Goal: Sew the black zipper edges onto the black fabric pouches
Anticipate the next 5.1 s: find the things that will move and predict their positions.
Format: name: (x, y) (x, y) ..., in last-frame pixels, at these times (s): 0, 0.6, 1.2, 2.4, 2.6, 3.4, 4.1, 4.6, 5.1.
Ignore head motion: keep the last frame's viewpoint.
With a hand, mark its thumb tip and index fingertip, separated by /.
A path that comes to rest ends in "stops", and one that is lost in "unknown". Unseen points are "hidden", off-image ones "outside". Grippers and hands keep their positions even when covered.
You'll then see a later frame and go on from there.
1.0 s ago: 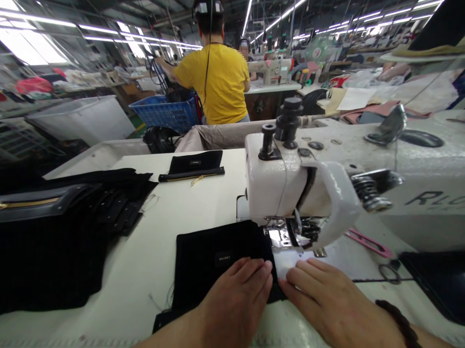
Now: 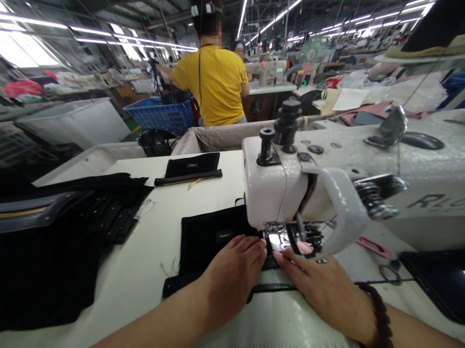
black zippered fabric pouch: (220, 244) (221, 241) (222, 237) (222, 234) (223, 233) (222, 235) (222, 229) (223, 228) (224, 224)
left hand: (256, 270)/(268, 250) (258, 272)/(270, 259) (258, 264)/(269, 253) (256, 254)/(264, 254) (261, 257)/(267, 252) (258, 257)/(264, 257) (256, 248)/(263, 245) (262, 252)/(263, 249) (259, 249)/(261, 248)
right hand: (302, 264)/(279, 259) (299, 265)/(281, 270) (294, 260)/(279, 263) (289, 249)/(279, 252) (294, 249)/(279, 255) (289, 247)/(278, 257) (289, 243)/(272, 246) (283, 239)/(272, 244) (285, 236)/(274, 239)

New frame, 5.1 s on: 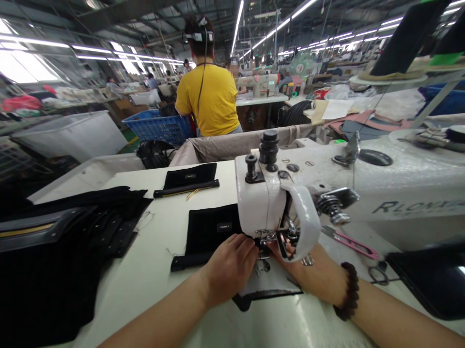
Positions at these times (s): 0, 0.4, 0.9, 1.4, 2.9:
left hand: (256, 256)/(257, 255) (256, 259)/(259, 255) (257, 257)/(259, 255) (255, 256)/(261, 252) (255, 271)/(256, 271)
right hand: (280, 242)/(270, 245) (280, 245)/(269, 250) (280, 245)/(271, 253) (279, 247)/(270, 252) (275, 263)/(281, 265)

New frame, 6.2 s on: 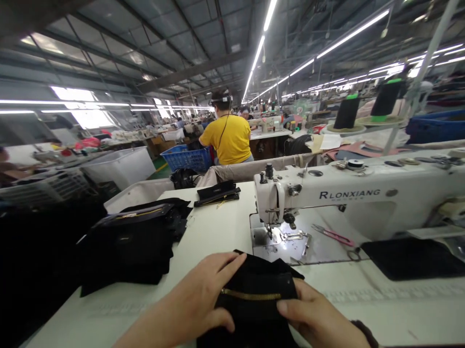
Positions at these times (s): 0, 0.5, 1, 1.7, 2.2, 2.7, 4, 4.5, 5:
black zippered fabric pouch: (248, 307) (248, 304) (244, 291) (243, 290) (249, 293) (251, 289) (239, 291) stops
left hand: (232, 316)/(245, 261) (228, 306)/(233, 293) (263, 264)/(268, 264) (257, 258)/(259, 261) (261, 256)/(260, 257) (261, 253)/(260, 257) (257, 252)/(252, 260) stops
right hand: (281, 313)/(264, 289) (278, 300)/(273, 300) (266, 279)/(282, 293) (270, 284)/(293, 300) (271, 282)/(298, 296) (275, 280)/(304, 297) (283, 296)/(296, 306) (283, 290)/(299, 299) (280, 287)/(295, 294)

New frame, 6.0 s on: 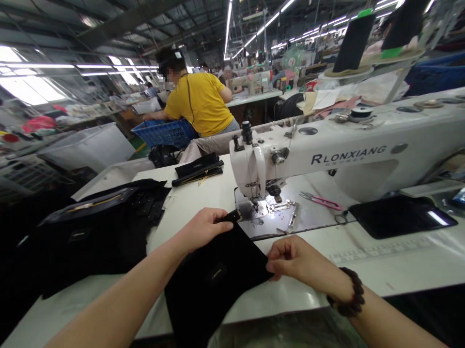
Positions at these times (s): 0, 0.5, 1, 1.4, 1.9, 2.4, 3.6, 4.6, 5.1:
black zippered fabric pouch: (214, 270) (218, 257) (221, 255) (223, 257) (224, 258) (224, 255) (233, 228) (233, 230) (220, 237)
left hand: (234, 225)/(231, 230) (240, 223)/(240, 225) (245, 226)/(246, 226) (248, 222)/(246, 229) (246, 221)/(249, 226) (240, 217)/(243, 219) unknown
right hand: (266, 267)/(270, 270) (275, 253)/(253, 241) (263, 249)/(256, 250) (265, 255)/(257, 255) (267, 256)/(256, 252) (264, 247)/(252, 243) (263, 227)/(255, 225) (265, 231)/(255, 225) (257, 233)/(248, 230)

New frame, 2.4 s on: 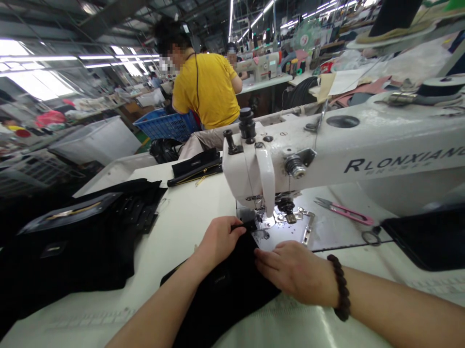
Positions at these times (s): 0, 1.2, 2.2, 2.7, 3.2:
black zippered fabric pouch: (222, 277) (232, 242) (233, 245) (217, 254) (218, 254)
right hand: (270, 271)/(255, 263) (270, 243)/(259, 238) (271, 247)/(260, 239) (263, 251)/(252, 245) (264, 250)/(252, 244)

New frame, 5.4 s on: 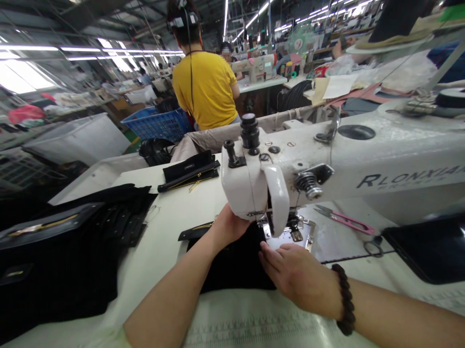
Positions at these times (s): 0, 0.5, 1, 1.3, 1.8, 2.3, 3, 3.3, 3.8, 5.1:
black zippered fabric pouch: (232, 257) (232, 256) (233, 257) (232, 257) (233, 255) (232, 245) (222, 240) (221, 241) (220, 244) (223, 239)
right hand: (276, 266)/(259, 256) (275, 266)/(258, 254) (277, 273)/(259, 258) (279, 272)/(259, 258) (278, 264)/(260, 252) (274, 253)/(258, 241) (289, 249)/(291, 244) (272, 237)/(277, 239) (274, 266)/(270, 265) (275, 277)/(271, 281)

